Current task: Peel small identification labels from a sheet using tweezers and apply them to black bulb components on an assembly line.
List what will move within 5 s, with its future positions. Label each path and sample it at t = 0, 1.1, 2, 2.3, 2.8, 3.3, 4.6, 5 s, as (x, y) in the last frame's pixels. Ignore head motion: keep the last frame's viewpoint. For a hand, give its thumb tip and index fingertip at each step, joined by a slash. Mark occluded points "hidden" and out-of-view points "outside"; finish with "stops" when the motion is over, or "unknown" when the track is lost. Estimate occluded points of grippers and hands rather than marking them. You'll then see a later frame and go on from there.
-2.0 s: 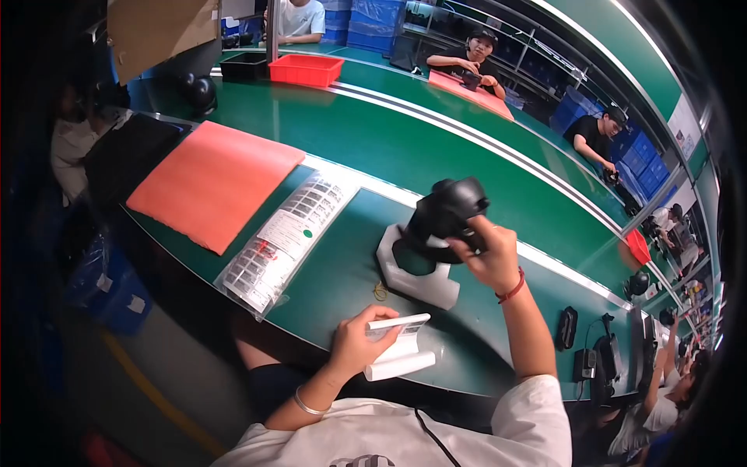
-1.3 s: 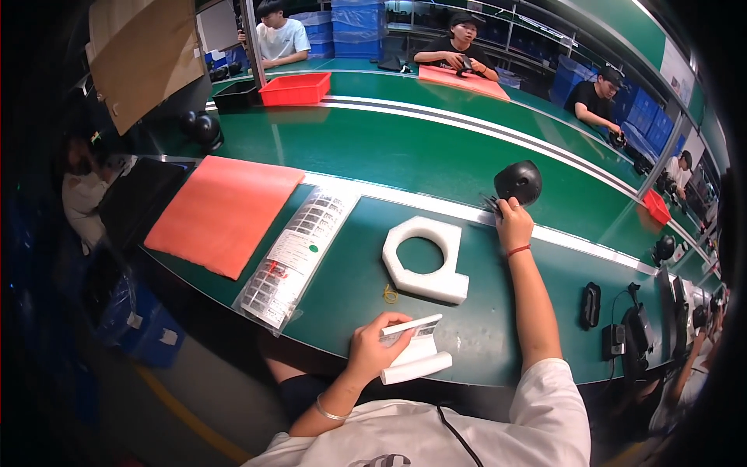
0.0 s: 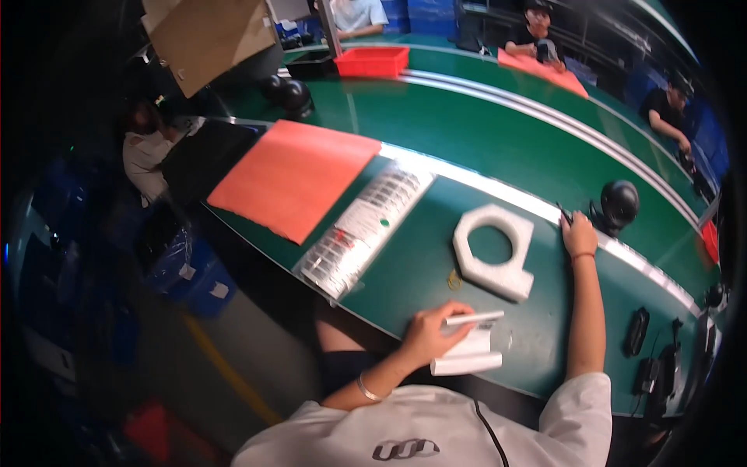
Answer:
white label backing sheet: (469, 344) (467, 350) (456, 356) (457, 356) (450, 352) (451, 354) (464, 353) (465, 354)
black tweezers: (565, 216) (554, 210) (578, 188) (564, 183) (554, 183) (553, 183) (574, 196) (575, 197)
left hand: (471, 325)/(467, 312) (472, 332)/(469, 321) (454, 335)/(454, 323) (454, 335)/(454, 322) (449, 331)/(446, 319) (448, 331)/(445, 318) (461, 336)/(460, 323) (462, 337)/(461, 324)
right hand: (562, 217)/(573, 221) (550, 194)/(552, 203) (573, 175)/(566, 195) (558, 180)/(554, 193) (550, 180)/(547, 194) (550, 182)/(551, 192) (560, 179)/(557, 199) (563, 182)/(557, 200)

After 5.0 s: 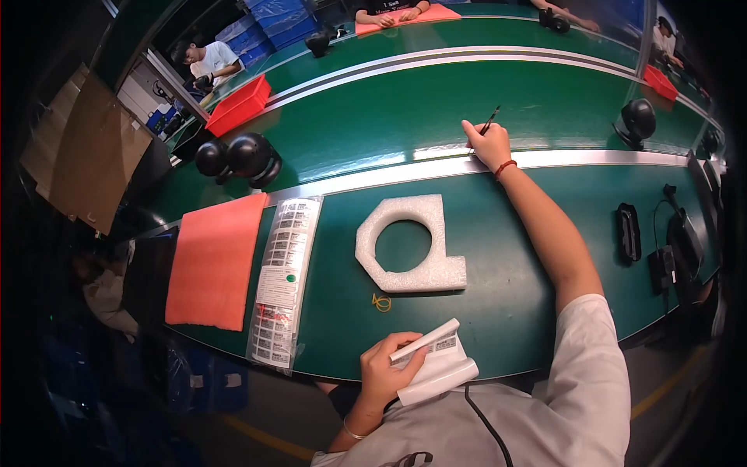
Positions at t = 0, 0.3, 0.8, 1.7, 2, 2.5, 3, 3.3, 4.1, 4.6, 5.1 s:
white label backing sheet: (435, 362) (435, 362) (435, 361) (436, 361) (436, 361) (436, 361) (439, 358) (439, 356) (431, 352) (426, 352) (414, 358)
black tweezers: (486, 127) (487, 125) (495, 118) (510, 104) (489, 106) (482, 117) (462, 130) (371, 164) (423, 143) (504, 238) (452, 331)
black bulb component: (253, 159) (253, 159) (253, 159) (253, 159) (253, 159) (253, 159) (253, 159) (253, 159) (366, 177) (405, 235) (405, 235)
left hand: (424, 347)/(416, 336) (424, 347)/(416, 337) (423, 346)/(414, 335) (422, 347)/(413, 336) (423, 347)/(413, 335) (422, 345)/(413, 336) (428, 344)/(419, 334) (432, 343)/(423, 332) (421, 338)/(404, 321) (405, 335)/(402, 334) (406, 348)/(400, 338)
right hand: (463, 121)/(469, 142) (466, 121)/(470, 141) (476, 113)/(483, 139) (500, 94)/(503, 127) (484, 87)/(479, 122) (463, 113)/(474, 131) (439, 131)/(457, 144) (375, 168)/(370, 161) (407, 165)/(421, 149) (462, 256)/(477, 227) (441, 348)/(440, 329)

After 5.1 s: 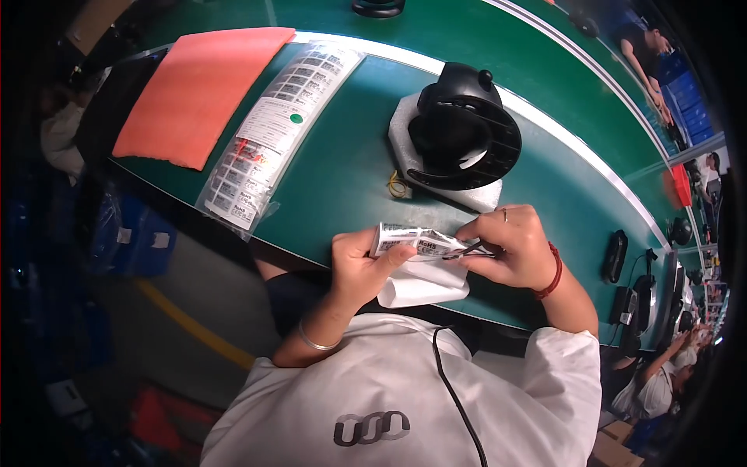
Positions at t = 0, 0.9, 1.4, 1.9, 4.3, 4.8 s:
white label backing sheet: (420, 264) (443, 266) (438, 262) (435, 247) (441, 253) (441, 254)
black tweezers: (476, 248) (488, 237) (569, 217) (502, 249) (517, 202) (471, 234)
left hand: (415, 248)/(407, 234) (419, 248)/(418, 230) (406, 236)/(410, 223) (408, 230)/(409, 206) (414, 239)/(403, 192) unknown
right hand: (456, 262)/(464, 241) (474, 241)/(484, 234) (562, 198)/(543, 201) (457, 254)/(464, 225) (473, 195)/(475, 191) (446, 200)/(456, 205)

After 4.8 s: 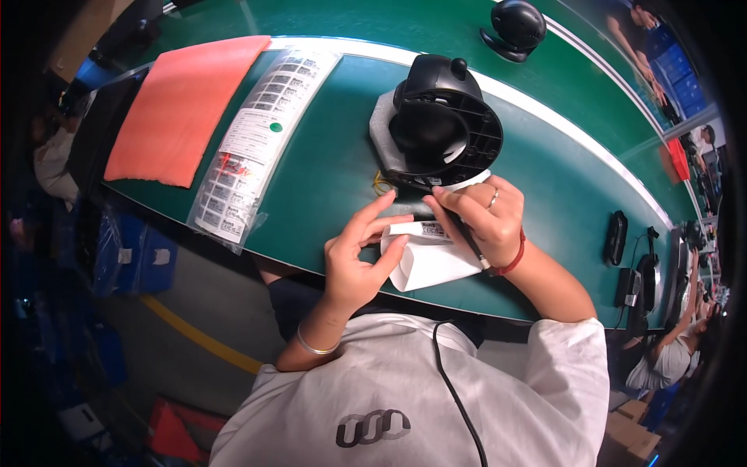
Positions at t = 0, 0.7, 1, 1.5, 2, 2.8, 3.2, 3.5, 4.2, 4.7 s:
white label backing sheet: (433, 252) (434, 253) (440, 253) (441, 254) (436, 255) (434, 259) (432, 258) (427, 255) (414, 262) (410, 239)
black tweezers: (462, 229) (582, 198) (486, 123) (484, 49) (543, 74) (536, 99) (526, 131) (489, 229) (548, 216) (502, 230)
black bulb component: (445, 121) (445, 121) (444, 118) (500, 17) (532, 33) stops
black bulb component: (515, 29) (515, 29) (515, 29) (515, 29) (577, 59) (581, 90) (448, 106) (436, 122) stops
right hand: (434, 197)/(444, 200) (527, 168)/(529, 162) (468, 141)/(491, 126) (490, 53)/(499, 48) (544, 86)/(555, 78) (595, 110)/(602, 109) (488, 139)/(498, 113) (444, 226)/(457, 189) (535, 191)/(490, 208) (455, 244)/(443, 205)

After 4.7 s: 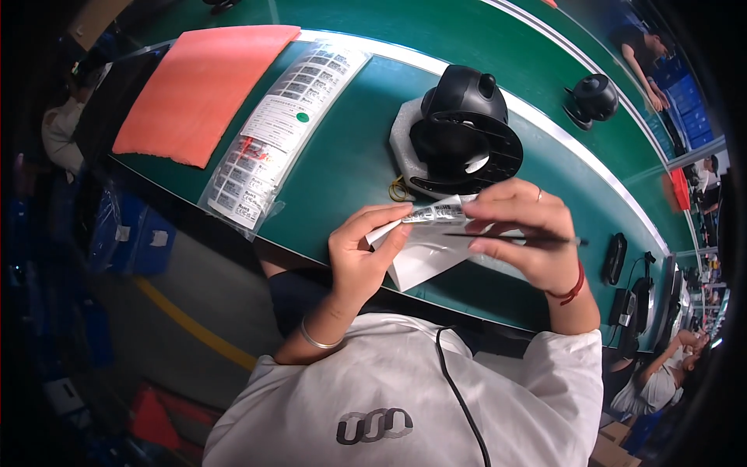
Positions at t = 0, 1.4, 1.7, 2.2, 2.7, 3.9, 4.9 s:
white label backing sheet: (430, 239) (433, 254) (433, 254) (435, 254) (435, 257) (436, 257) (423, 257)
black tweezers: (519, 237) (490, 244) (497, 240) (498, 239) (604, 201) (546, 82) (517, 84)
black bulb component: (465, 132) (465, 132) (465, 132) (465, 132) (465, 132) (576, 73) (617, 75)
left hand: (406, 228)/(405, 209) (417, 236)/(410, 215) (415, 236)/(410, 213) (414, 236)/(410, 214) (422, 236)/(416, 218) (425, 238)/(422, 223) (409, 234)/(405, 223)
right hand: (474, 247)/(469, 208) (476, 228)/(469, 210) (475, 218)/(471, 211) (469, 211)/(470, 202) (565, 183)/(555, 165) (548, 91)/(560, 92) (511, 91)/(529, 86)

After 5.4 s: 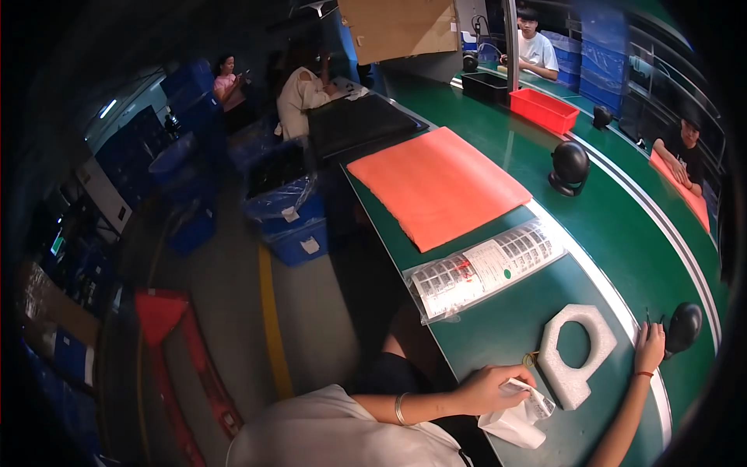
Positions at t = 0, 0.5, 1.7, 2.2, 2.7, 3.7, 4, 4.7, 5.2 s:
black tweezers: (648, 321) (646, 326) (646, 326) (647, 326) (646, 327) (648, 332) (643, 324) (632, 306) (635, 273)
black bulb component: (568, 167) (568, 167) (568, 167) (568, 167) (568, 167) (568, 167) (568, 167) (568, 167) (664, 263)
right hand: (648, 325)/(651, 330) (646, 328)/(649, 335) (646, 327)/(650, 335) (647, 327)/(651, 335) (646, 329)/(651, 335) (649, 334)/(654, 334) (641, 327)/(645, 332) (635, 306)/(639, 298) (632, 276)/(643, 275)

